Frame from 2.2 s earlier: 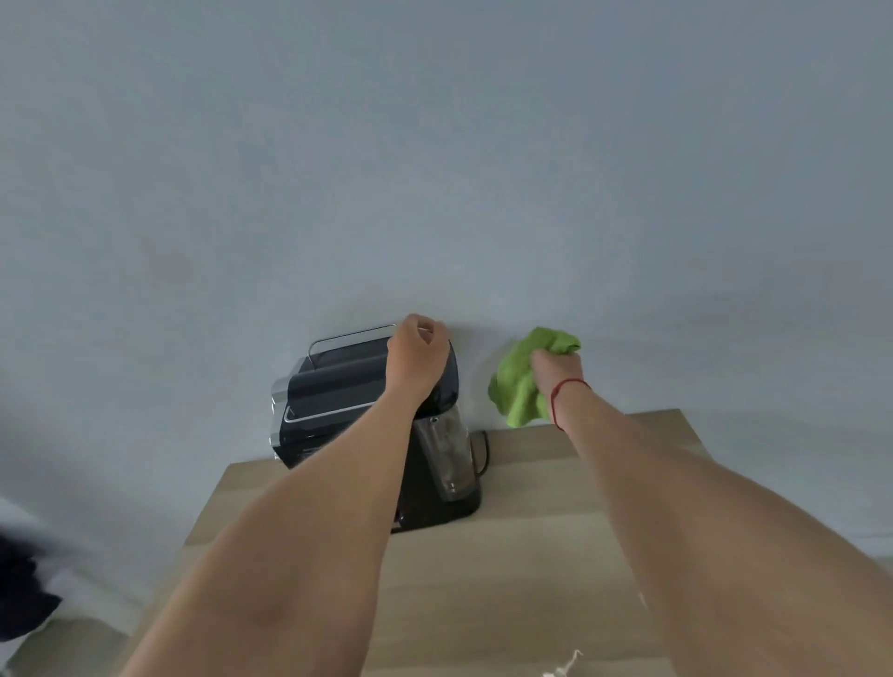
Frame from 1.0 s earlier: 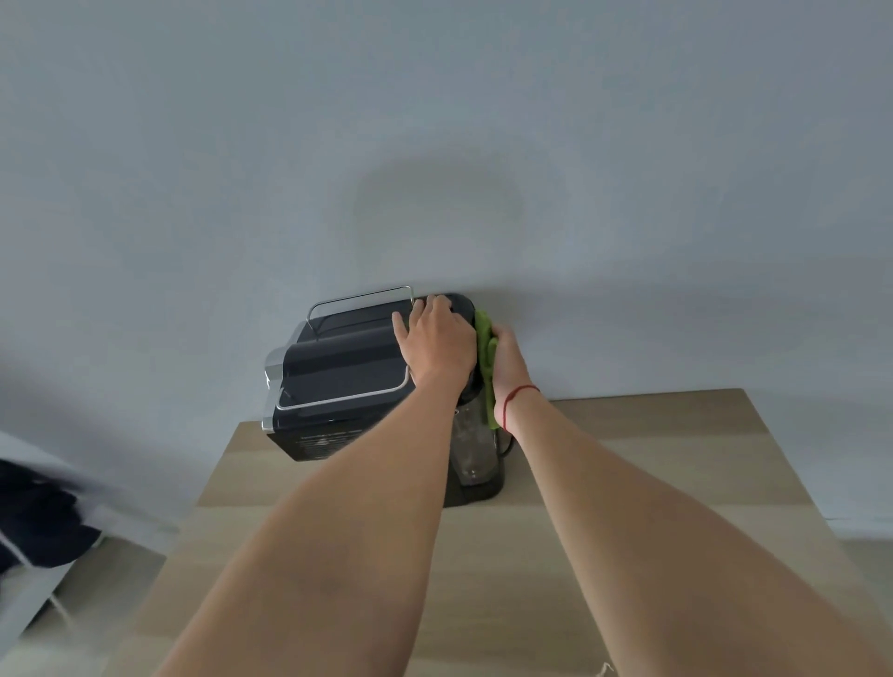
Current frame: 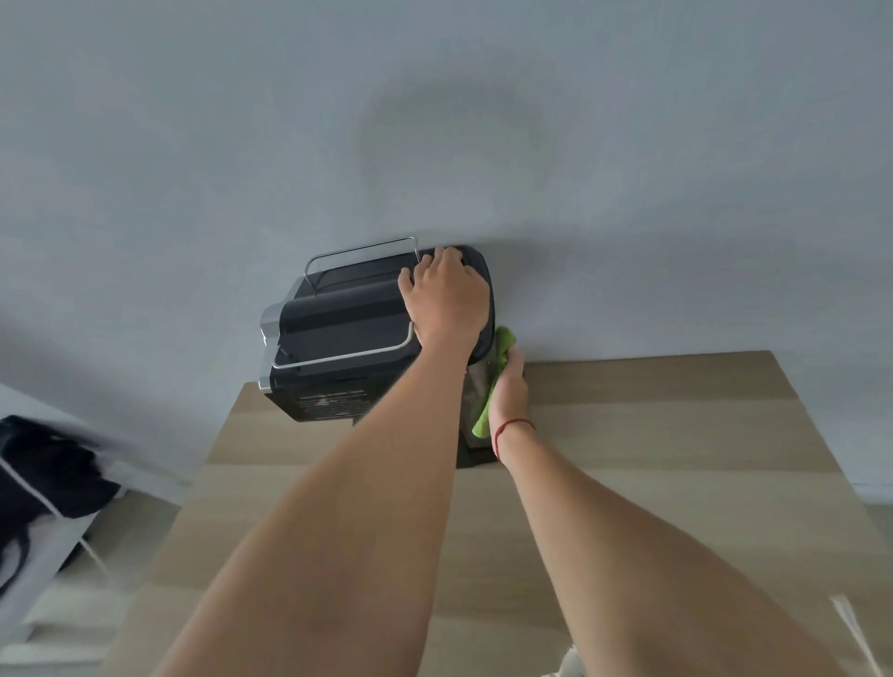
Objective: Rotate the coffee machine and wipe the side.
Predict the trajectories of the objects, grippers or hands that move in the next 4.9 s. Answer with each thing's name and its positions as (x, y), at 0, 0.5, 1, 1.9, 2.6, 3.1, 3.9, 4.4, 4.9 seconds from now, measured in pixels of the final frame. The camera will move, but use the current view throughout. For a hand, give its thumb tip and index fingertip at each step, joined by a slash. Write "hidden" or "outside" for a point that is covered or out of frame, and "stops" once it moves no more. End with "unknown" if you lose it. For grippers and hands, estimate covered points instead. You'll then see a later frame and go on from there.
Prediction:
green cleaning cloth: (495, 377) (501, 408) (487, 388) (494, 395) (497, 356) (501, 355) (501, 342) (501, 327) (502, 333)
right hand: (508, 348)/(481, 353) (508, 362)/(482, 377) (536, 341)/(491, 346) (515, 370)/(488, 363) (506, 318)/(484, 331) (512, 319)/(474, 334) (503, 295)/(476, 318) (491, 277)/(471, 295) (502, 291)/(477, 313)

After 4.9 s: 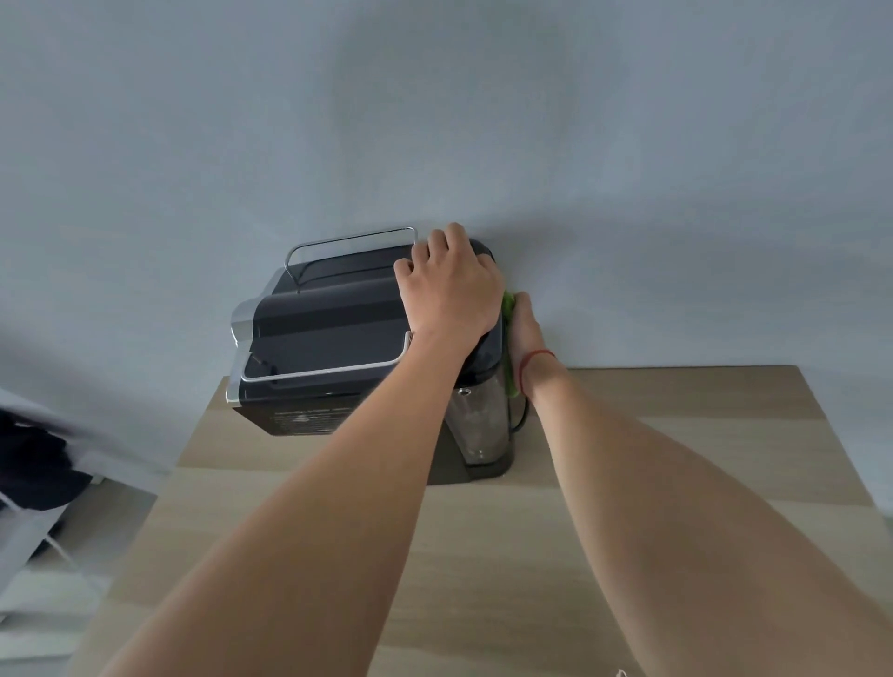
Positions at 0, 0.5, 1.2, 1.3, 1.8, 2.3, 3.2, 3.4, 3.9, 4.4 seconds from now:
green cleaning cloth: (509, 339) (513, 392) (509, 342) (510, 341) (509, 412) (515, 380) (490, 416) (481, 389) (508, 378) (513, 371)
right hand: (512, 292)/(482, 315) (523, 348)/(491, 365) (507, 279)/(464, 294) (511, 285)/(465, 299) (513, 363)/(486, 373) (514, 328)/(487, 351) (514, 372)/(479, 380) (512, 332)/(469, 343) (522, 368)/(487, 367) (513, 312)/(469, 330)

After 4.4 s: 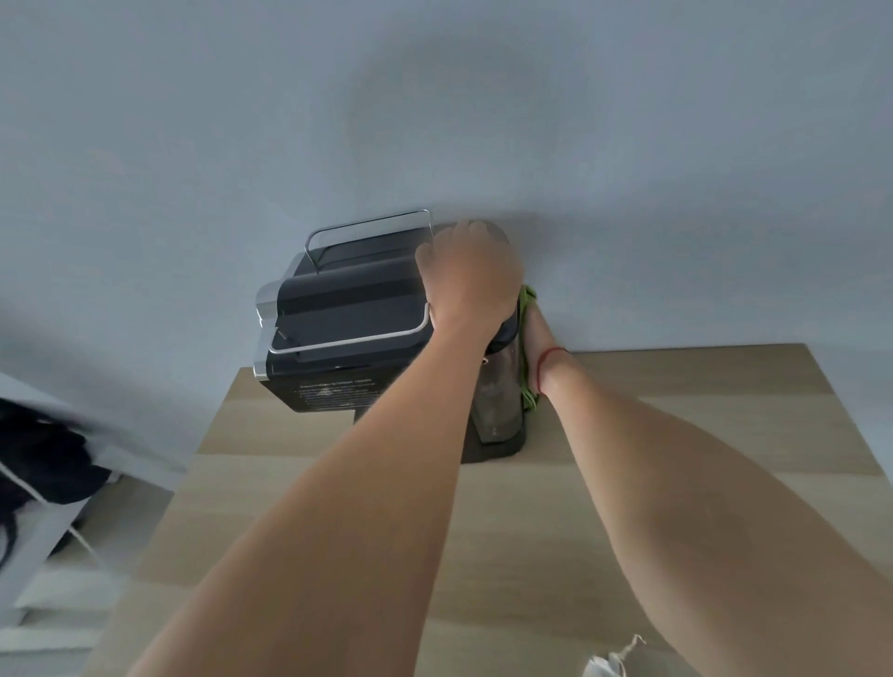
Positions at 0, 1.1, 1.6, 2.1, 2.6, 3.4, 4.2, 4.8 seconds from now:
green cleaning cloth: (526, 349) (525, 380) (522, 326) (522, 389) (522, 334) (523, 373) (570, 221) (388, 454)
left hand: (487, 242)/(482, 243) (488, 231)/(477, 232) (482, 237)/(485, 245) (490, 238)/(487, 240) (488, 239)/(482, 240) (490, 238)/(486, 244) (511, 190)/(510, 247) (314, 418)/(313, 421)
right hand: (525, 292)/(483, 310) (529, 335)/(491, 349) (522, 274)/(493, 292) (528, 334)/(492, 351) (524, 279)/(491, 298) (544, 305)/(492, 325) (661, 109)/(557, 162) (378, 438)/(392, 440)

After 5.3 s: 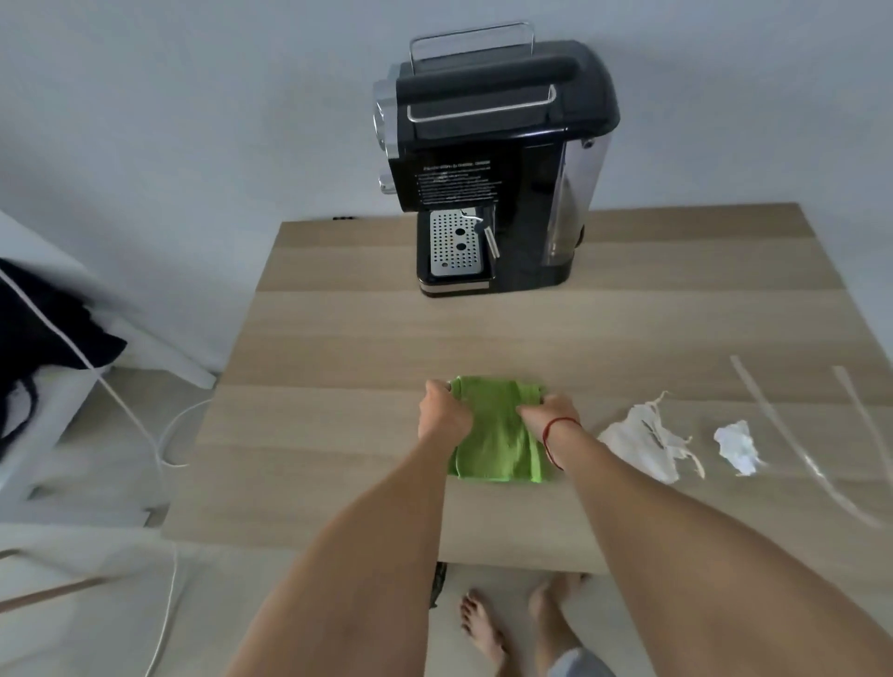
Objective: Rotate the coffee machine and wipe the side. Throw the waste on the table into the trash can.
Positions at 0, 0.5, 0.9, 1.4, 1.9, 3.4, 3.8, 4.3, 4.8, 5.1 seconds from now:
black espresso coffee machine: (495, 174) (499, 169) (497, 152) (517, 191) (514, 195) (543, 188) stops
large torn white tissue: (647, 442) (647, 442) (647, 442) (647, 442) (647, 442) (647, 442) (647, 442) (647, 442) (637, 437) (633, 462)
small crumpled white tissue: (738, 447) (738, 447) (738, 447) (738, 447) (738, 447) (738, 447) (738, 447) (738, 447) (726, 453) (719, 456)
left hand: (457, 408)/(448, 394) (415, 151)/(385, 156) (428, 122)/(411, 100) (446, 91)/(413, 78) (452, 84)/(418, 98) (487, 115)/(477, 138) (486, 115)/(476, 134) (510, 131)/(439, 136) (676, 444)/(653, 408) (643, 473)/(641, 462)
right hand: (521, 415)/(522, 415) (568, 150)/(571, 167) unknown

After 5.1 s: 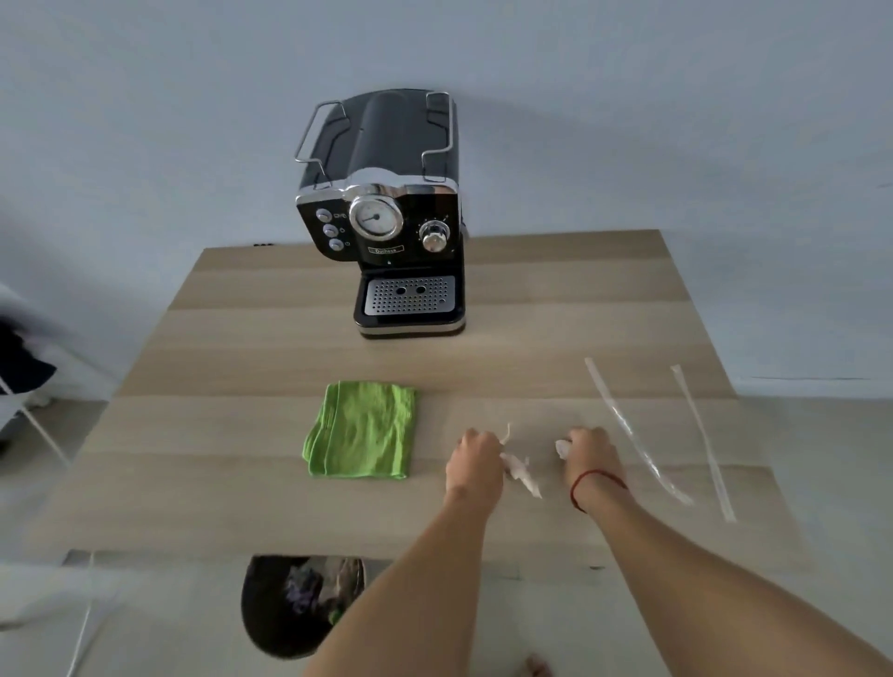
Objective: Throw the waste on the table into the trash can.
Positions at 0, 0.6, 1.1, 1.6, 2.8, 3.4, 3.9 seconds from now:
large torn white tissue: (513, 465) (226, 462) (268, 536) (295, 584) hidden hidden hidden
small crumpled white tissue: (564, 448) (256, 464) (163, 606) (296, 581) hidden hidden hidden
clear plastic straw wrapper: (632, 436) (632, 436) (632, 436) (632, 436) (632, 436) (632, 436) (617, 422)
clear plastic straw wrapper: (705, 441) (705, 441) (705, 441) (705, 441) (705, 441) (705, 441) (680, 417)
left hand: (489, 464)/(492, 455) (153, 502)/(167, 507) (158, 642)/(151, 650) (256, 600)/(261, 609) (195, 362)/(193, 353) (612, 396)/(588, 398) (603, 420)/(588, 410)
right hand: (570, 444)/(570, 454) (216, 478)/(235, 469) (149, 615)/(147, 601) (277, 595)/(288, 575) (263, 370)/(295, 333) (668, 404)/(673, 391) (682, 418)/(678, 420)

